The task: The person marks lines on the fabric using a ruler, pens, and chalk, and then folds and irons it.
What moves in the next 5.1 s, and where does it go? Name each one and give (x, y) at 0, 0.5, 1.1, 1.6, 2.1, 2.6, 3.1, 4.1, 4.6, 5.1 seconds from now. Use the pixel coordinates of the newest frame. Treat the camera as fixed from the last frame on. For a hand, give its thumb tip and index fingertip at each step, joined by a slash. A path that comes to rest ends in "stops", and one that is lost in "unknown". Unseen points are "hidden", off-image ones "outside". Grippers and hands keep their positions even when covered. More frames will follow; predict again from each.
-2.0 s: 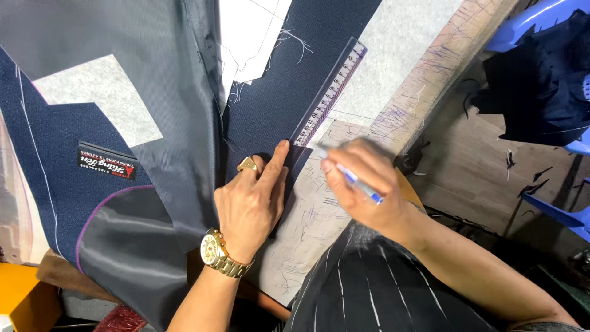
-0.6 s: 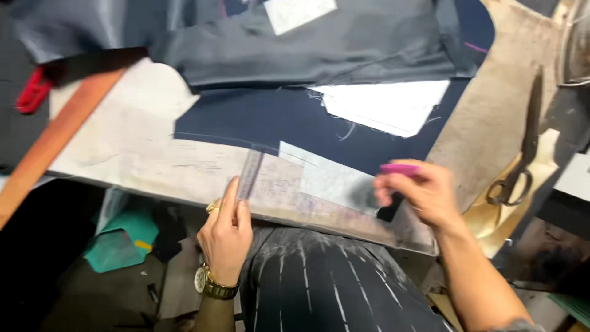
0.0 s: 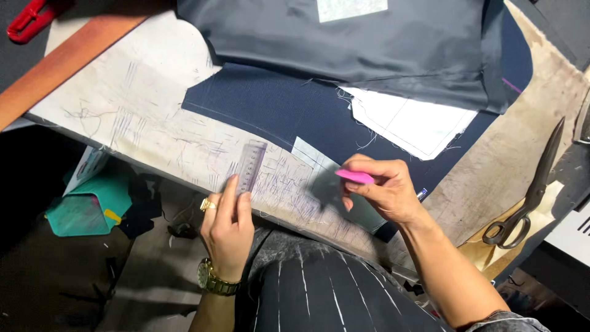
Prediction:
clear plastic ruler: (248, 175) (264, 171) (265, 169) (264, 169) (262, 168) (262, 168) (251, 162) stops
pink tailor's chalk: (355, 176) (346, 148) (329, 165) (331, 135) (321, 130) (317, 131) (315, 127) (304, 123) (297, 123) (287, 121)
left hand: (244, 193)/(234, 178) (258, 190)/(253, 172) (257, 186)/(253, 170) (257, 187)/(253, 171) (254, 187)/(250, 170) (253, 188)/(251, 172) (244, 181)/(240, 165) stops
right hand: (350, 190)/(342, 169) (341, 161)/(346, 139) (320, 172)/(323, 170) (322, 140)/(328, 126) (318, 136)/(322, 119) (314, 131)/(318, 126) (312, 127)/(315, 122) (303, 125)/(307, 116) (297, 127)/(302, 117) (288, 126)/(291, 116)

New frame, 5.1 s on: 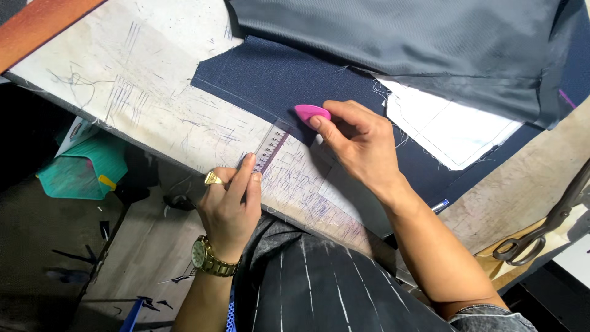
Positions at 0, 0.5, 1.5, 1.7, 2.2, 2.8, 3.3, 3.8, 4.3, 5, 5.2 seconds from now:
clear plastic ruler: (265, 154) (264, 152) (251, 144) (252, 143) (252, 144) (252, 144) (250, 144) (233, 136) stops
pink tailor's chalk: (312, 114) (293, 116) (330, 107) (323, 106) (320, 105) (309, 105) (274, 107) (315, 105) (306, 100) stops
left hand: (254, 172)/(253, 156) (253, 173)/(254, 156) (244, 170)/(241, 150) (243, 168)/(239, 150) (243, 168)/(239, 150) (243, 166)/(239, 148) (240, 167)/(238, 147) (230, 163)/(220, 141) (231, 160)/(222, 137) stops
right hand: (313, 119)/(317, 109) (296, 121)/(296, 115) (331, 111)/(335, 103) (322, 110)/(326, 101) (321, 107)/(326, 99) (309, 110)/(311, 103) (277, 114)/(276, 110) (314, 108)/(317, 103) (308, 104)/(311, 95) stops

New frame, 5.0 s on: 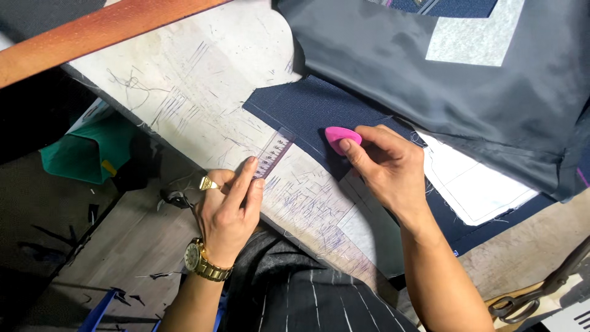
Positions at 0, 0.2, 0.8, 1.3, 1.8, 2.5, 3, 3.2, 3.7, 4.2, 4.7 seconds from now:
clear plastic ruler: (268, 158) (267, 159) (266, 159) (255, 154) (250, 147) stops
pink tailor's chalk: (342, 138) (342, 139) (301, 130) (354, 131) (351, 128) (350, 127) (351, 127) (350, 127) (349, 126) (324, 122) (280, 114)
left hand: (259, 180)/(257, 160) (258, 180)/(256, 159) (258, 180)/(255, 161) (244, 176)/(241, 156) (242, 171)/(237, 150) (243, 169)/(238, 148) (243, 169)/(238, 148) (244, 170)/(239, 148) (243, 169)/(238, 148) stops
right hand: (344, 140)/(347, 136) (343, 142)/(346, 138) (303, 136)/(302, 127) (353, 135)/(355, 131) (349, 133)/(356, 123) (350, 131)/(357, 122) (354, 130)/(359, 122) (355, 130)/(360, 121) (353, 129)/(359, 121) (326, 127)/(331, 120) (284, 124)/(284, 117)

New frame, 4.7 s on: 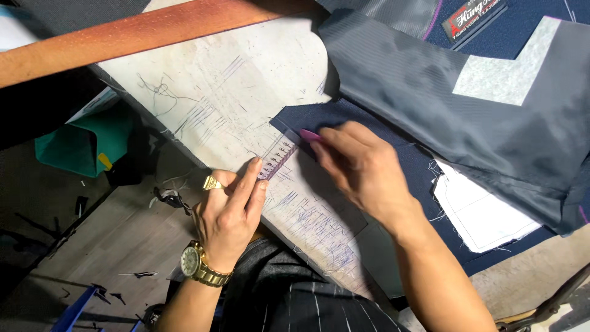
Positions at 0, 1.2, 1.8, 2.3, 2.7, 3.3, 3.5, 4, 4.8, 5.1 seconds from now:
clear plastic ruler: (272, 160) (247, 143) (246, 142) (247, 142) (245, 142) (257, 152) stops
pink tailor's chalk: (311, 136) (336, 128) (328, 126) (306, 117) (273, 107) (352, 127) (349, 128) (350, 126) (330, 125) (293, 119)
left hand: (262, 182)/(260, 161) (237, 167)/(234, 142) (236, 167)/(233, 143) (235, 165)/(233, 143) (235, 164)/(233, 141) (246, 175)/(243, 153) stops
right hand: (314, 146)/(314, 139) (336, 131)/(340, 127) (329, 130)/(334, 124) (307, 122)/(310, 115) (274, 116)/(275, 107) (350, 132)/(356, 124) (350, 131)/(358, 123) (348, 131)/(356, 122) (333, 129)/(337, 122) (295, 126)/(294, 116)

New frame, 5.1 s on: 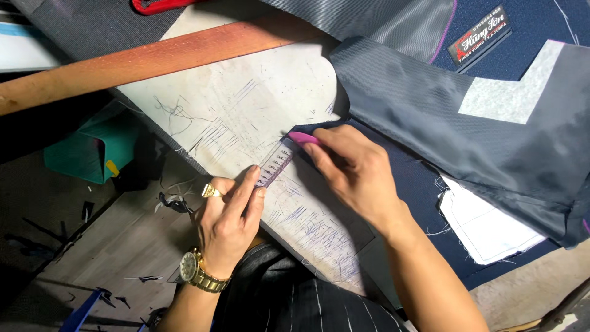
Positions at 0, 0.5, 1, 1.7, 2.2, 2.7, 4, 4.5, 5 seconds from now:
clear plastic ruler: (269, 169) (268, 171) (298, 191) (298, 190) (298, 189) (299, 189) (299, 187) (261, 183) (247, 141)
pink tailor's chalk: (303, 139) (396, 164) (398, 183) (399, 180) (392, 177) (389, 176) (334, 166) (455, 287) outside
left hand: (260, 188)/(258, 168) (258, 194)/(255, 175) (289, 210)/(284, 193) (288, 210)/(285, 190) (288, 210)/(284, 189) (290, 208)/(285, 189) (288, 207)/(285, 188) (255, 198)/(251, 183) (232, 182)/(237, 168)
right hand: (306, 146)/(304, 136) (395, 169)/(402, 160) (402, 189)/(404, 181) (402, 186)/(405, 179) (395, 184)/(398, 176) (393, 182)/(395, 175) (340, 179)/(339, 169) (461, 294)/(456, 296) outside

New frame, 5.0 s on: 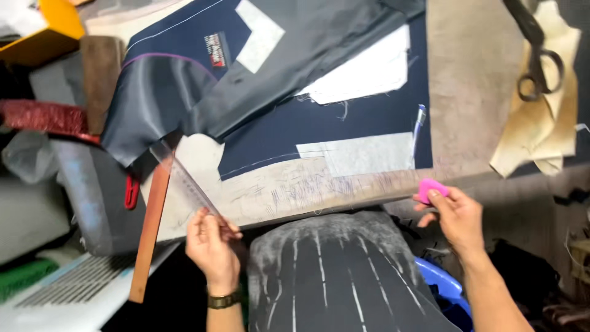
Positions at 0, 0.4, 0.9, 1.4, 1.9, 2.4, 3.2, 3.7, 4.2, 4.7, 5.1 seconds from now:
clear plastic ruler: (195, 196) (253, 165) (303, 184) (296, 189) (330, 182) (329, 182) stops
blue ballpoint pen: (418, 126) (418, 126) (418, 126) (416, 125) (380, 94) (368, 125) (365, 143) (363, 143) (360, 151) (357, 161) (357, 160)
pink tailor's chalk: (431, 191) (399, 197) (456, 153) (468, 127) stops
left hand: (211, 216)/(209, 210) (244, 172)/(250, 163) (284, 197)/(289, 186) (304, 206)/(293, 194) (338, 199)/(323, 191) (335, 198)/(323, 187) (334, 196)/(322, 187) stops
right hand: (428, 192)/(422, 187) (397, 198)/(393, 194) (456, 154)/(471, 146) (407, 144)/(413, 136) (363, 108)/(375, 110) (354, 137)/(357, 141) (353, 154)/(354, 159) (352, 154)/(353, 160) (348, 161)/(350, 165) (345, 169)/(346, 170) (346, 169)/(346, 169)

